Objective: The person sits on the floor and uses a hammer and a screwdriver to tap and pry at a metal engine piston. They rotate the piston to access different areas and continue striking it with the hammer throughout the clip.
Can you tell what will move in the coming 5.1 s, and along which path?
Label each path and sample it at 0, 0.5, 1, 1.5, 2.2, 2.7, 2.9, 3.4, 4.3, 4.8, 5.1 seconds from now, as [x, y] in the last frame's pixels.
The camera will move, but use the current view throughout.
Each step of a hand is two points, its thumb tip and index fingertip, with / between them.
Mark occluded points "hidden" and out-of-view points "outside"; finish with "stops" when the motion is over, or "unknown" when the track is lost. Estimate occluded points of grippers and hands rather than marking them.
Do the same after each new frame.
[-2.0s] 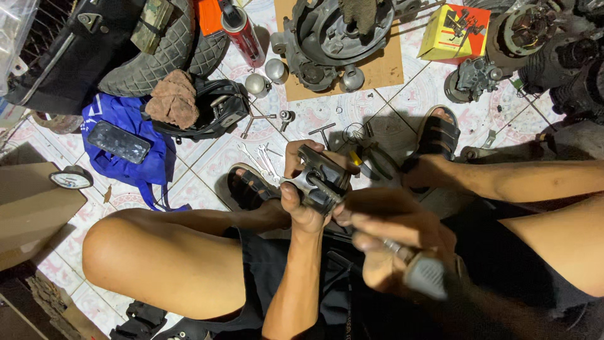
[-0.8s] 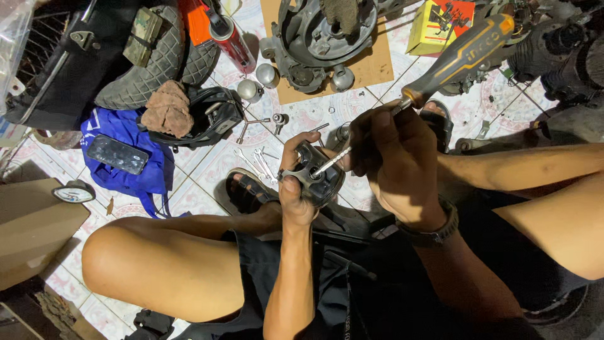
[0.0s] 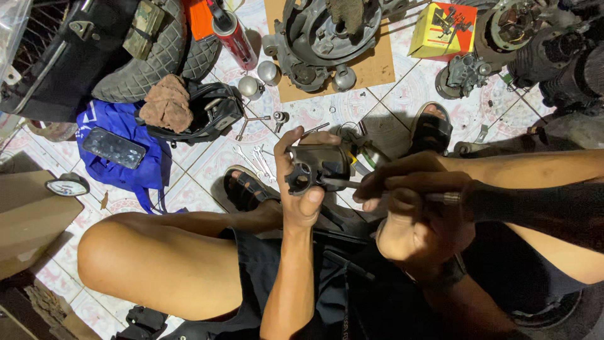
metal engine piston: [318, 168] [315, 172] [311, 171] [312, 165] [308, 168] [306, 167] [303, 167] [303, 168] [306, 169] [304, 180] [307, 182]
screwdriver with grey and orange handle: [519, 210] [515, 207] [505, 211] [492, 264] [504, 244] [497, 269] [460, 286] [417, 301] [424, 289] [427, 297] [418, 302]
left hand: [318, 192]/[300, 133] [335, 198]/[308, 144] [330, 196]/[308, 144] [334, 180]/[302, 133] [330, 185]/[296, 140] [329, 179]/[292, 137] [324, 180]/[284, 140] [317, 187]/[288, 147] [322, 184]/[287, 149] [320, 196]/[292, 168] [320, 195]/[296, 167]
right hand: [402, 184]/[382, 193] [394, 184]/[383, 194] [386, 184]/[378, 193] [361, 212]/[359, 209] [386, 206]/[380, 194] [377, 229]/[380, 201] [363, 222]/[378, 196] [342, 230]/[340, 214] [345, 235]/[347, 216] [351, 244]/[355, 230] [340, 252]/[350, 231]

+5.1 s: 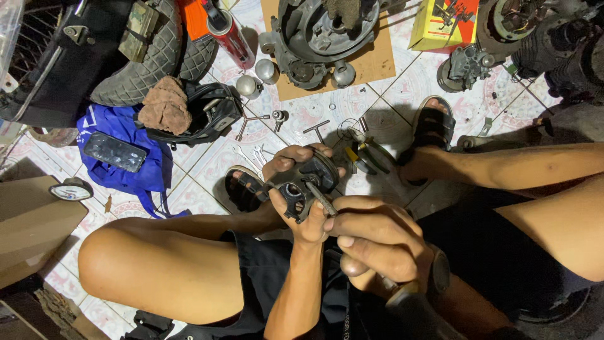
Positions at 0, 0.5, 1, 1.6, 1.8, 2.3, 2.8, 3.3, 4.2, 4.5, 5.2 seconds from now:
metal engine piston: [303, 185] [307, 178] [308, 180] [310, 179] [305, 185] [301, 190] [302, 188] [305, 184] [303, 192] [293, 194] [295, 191]
screwdriver with grey and orange handle: [417, 312] [430, 296] [422, 303] [432, 298] [431, 302] [417, 308] [399, 309] [419, 297] [438, 316] [444, 323] hidden
left hand: [317, 199]/[292, 170] [321, 193]/[297, 161] [311, 190]/[297, 159] [329, 190]/[302, 158] [321, 210]/[297, 163] [307, 210]/[288, 168] [309, 199]/[291, 167] [314, 192]/[295, 164] [307, 231]/[284, 174] [302, 239]/[273, 178] [268, 240]/[278, 164]
right hand: [337, 258]/[347, 238] [342, 254]/[352, 227] [341, 256]/[348, 232] [346, 248]/[354, 224] [346, 250]/[350, 233] [342, 257]/[347, 243] [336, 252]/[343, 242] [357, 257]/[351, 233] [366, 270]/[369, 260] [358, 281]/[374, 268] [396, 299]/[392, 270]

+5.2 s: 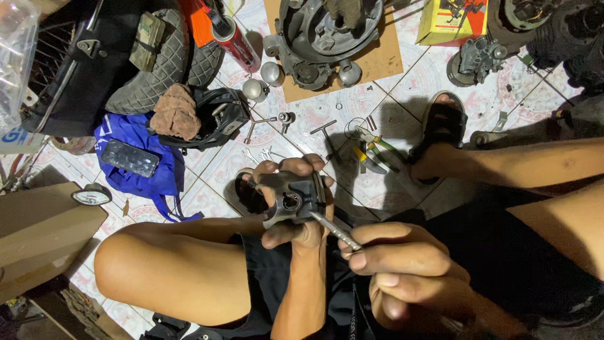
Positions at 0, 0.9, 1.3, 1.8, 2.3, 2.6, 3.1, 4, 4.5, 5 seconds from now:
metal engine piston: [293, 197] [311, 199] [316, 189] [322, 183] [325, 179] [338, 181] [344, 185] [331, 185] [333, 181] [335, 178]
screwdriver with grey and orange handle: hidden [500, 313] [503, 301] [499, 284] [504, 226] [519, 180] [516, 193] [529, 217] [521, 221] [506, 251]
left hand: [268, 246]/[276, 171] [262, 227]/[312, 143] [265, 213]/[317, 143] [274, 197]/[326, 131] [282, 176]/[337, 129] [303, 174]/[347, 137] [314, 167]/[349, 139] [285, 183]/[355, 144] [292, 173]/[349, 143] [308, 164]/[342, 145]
right hand: [389, 309]/[385, 279] [380, 263]/[356, 249] [379, 268]/[380, 240] [380, 228]/[350, 217] [384, 205]/[364, 192] [403, 189]/[384, 180] [413, 176]/[386, 170] [382, 208]/[351, 199] [371, 205]/[347, 194] [349, 202]/[339, 190]

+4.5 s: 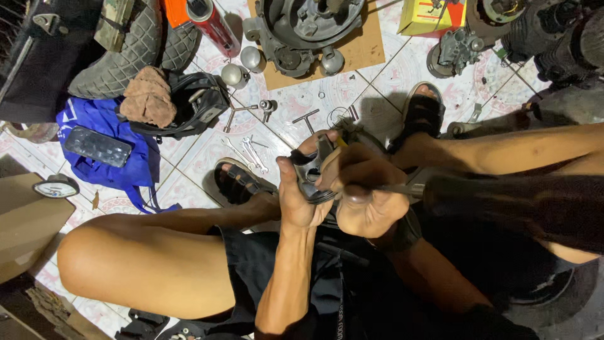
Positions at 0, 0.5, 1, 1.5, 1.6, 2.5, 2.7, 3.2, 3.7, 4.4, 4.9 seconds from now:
metal engine piston: [315, 170] [318, 167] [311, 176] [300, 171] [301, 171] [306, 168] [304, 166] [296, 158] [299, 160] [304, 159] [306, 158]
screwdriver with grey and orange handle: [500, 203] [485, 234] [538, 205] [544, 175] [540, 169] [515, 132] [514, 131] [533, 170] [525, 169] [511, 151] [513, 158]
left hand: [274, 161]/[331, 131] [290, 153]/[324, 134] [267, 169]/[326, 137] [334, 203]/[283, 152] [337, 197]/[285, 155] [343, 180]/[300, 146] [341, 180]/[294, 144] [266, 177]/[283, 117] [264, 161]/[295, 127] [260, 148]/[320, 142] [263, 145]/[315, 133]
right hand: [355, 191]/[331, 181] [333, 188]/[322, 178] [433, 182]/[388, 187] [436, 145]/[407, 156] [432, 140]/[408, 149] [404, 125]/[386, 133] [404, 125]/[386, 133] [403, 148]/[383, 149] [391, 155]/[370, 154] [375, 148]/[360, 151] [374, 153]/[361, 152]

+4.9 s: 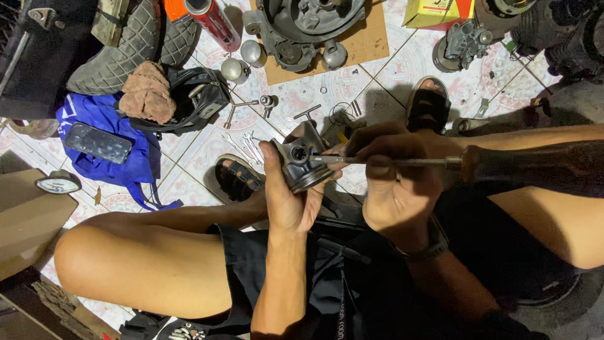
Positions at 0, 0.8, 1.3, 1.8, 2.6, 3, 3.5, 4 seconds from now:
metal engine piston: [305, 158] [320, 165] [321, 168] [319, 175] [325, 161] [328, 160] [309, 153] [314, 153]
screwdriver with grey and orange handle: [524, 165] [513, 169] [498, 126] [449, 115] [447, 44] [433, 47] [387, 93] [375, 104]
detachable steel screwdriver shaft: hidden hidden hidden hidden hidden hidden [318, 109] [279, 118]
left hand: [260, 144]/[314, 131] [294, 143]/[310, 126] [296, 144]/[302, 131] [305, 158]/[318, 146] [320, 145]/[329, 144] [326, 149]/[332, 140] [307, 141]/[312, 138] [293, 145]/[305, 147]
right hand: [373, 157]/[360, 154] [350, 145]/[346, 151] [327, 141]/[333, 148] [314, 156]/[315, 154] [377, 92]/[346, 96] [365, 100]/[364, 88] [494, 6]/[467, 16] [385, 120]/[388, 121]

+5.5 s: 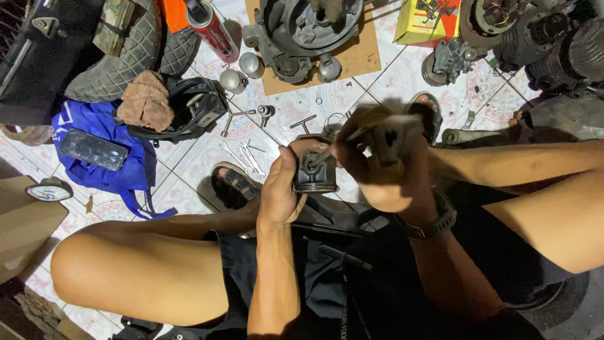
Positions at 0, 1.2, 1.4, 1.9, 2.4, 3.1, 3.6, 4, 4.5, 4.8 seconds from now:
metal engine piston: [315, 168] [319, 174] [320, 175] [325, 173] [325, 169] [326, 171] [327, 179] [329, 181] [332, 188] [334, 191]
detachable steel screwdriver shaft: [330, 152] [346, 159] [346, 161] [347, 163] [352, 155] [351, 168] [367, 174] [360, 178] [364, 186] [366, 191]
pliers with green and yellow handles: [389, 144] [418, 167] [411, 170] [399, 176] [545, 171] [413, 180] [456, 196] [436, 192] [443, 199] [447, 208]
left hand: [284, 152]/[325, 152] [297, 155]/[331, 163] [305, 157]/[328, 167] [312, 162]/[322, 167] [313, 157]/[323, 159] [300, 151]/[331, 154] [289, 153]/[337, 161] [297, 156]/[340, 170] [305, 165]/[345, 179] [309, 170]/[347, 186]
right hand: [332, 148]/[355, 131] [340, 151]/[364, 150] [336, 153]/[357, 149] [341, 161]/[354, 150] [470, 157]/[444, 133] [356, 171]/[371, 164] [370, 177]/[394, 164] [360, 185]/[374, 168] [365, 195]/[374, 178] [361, 206]/[376, 181]

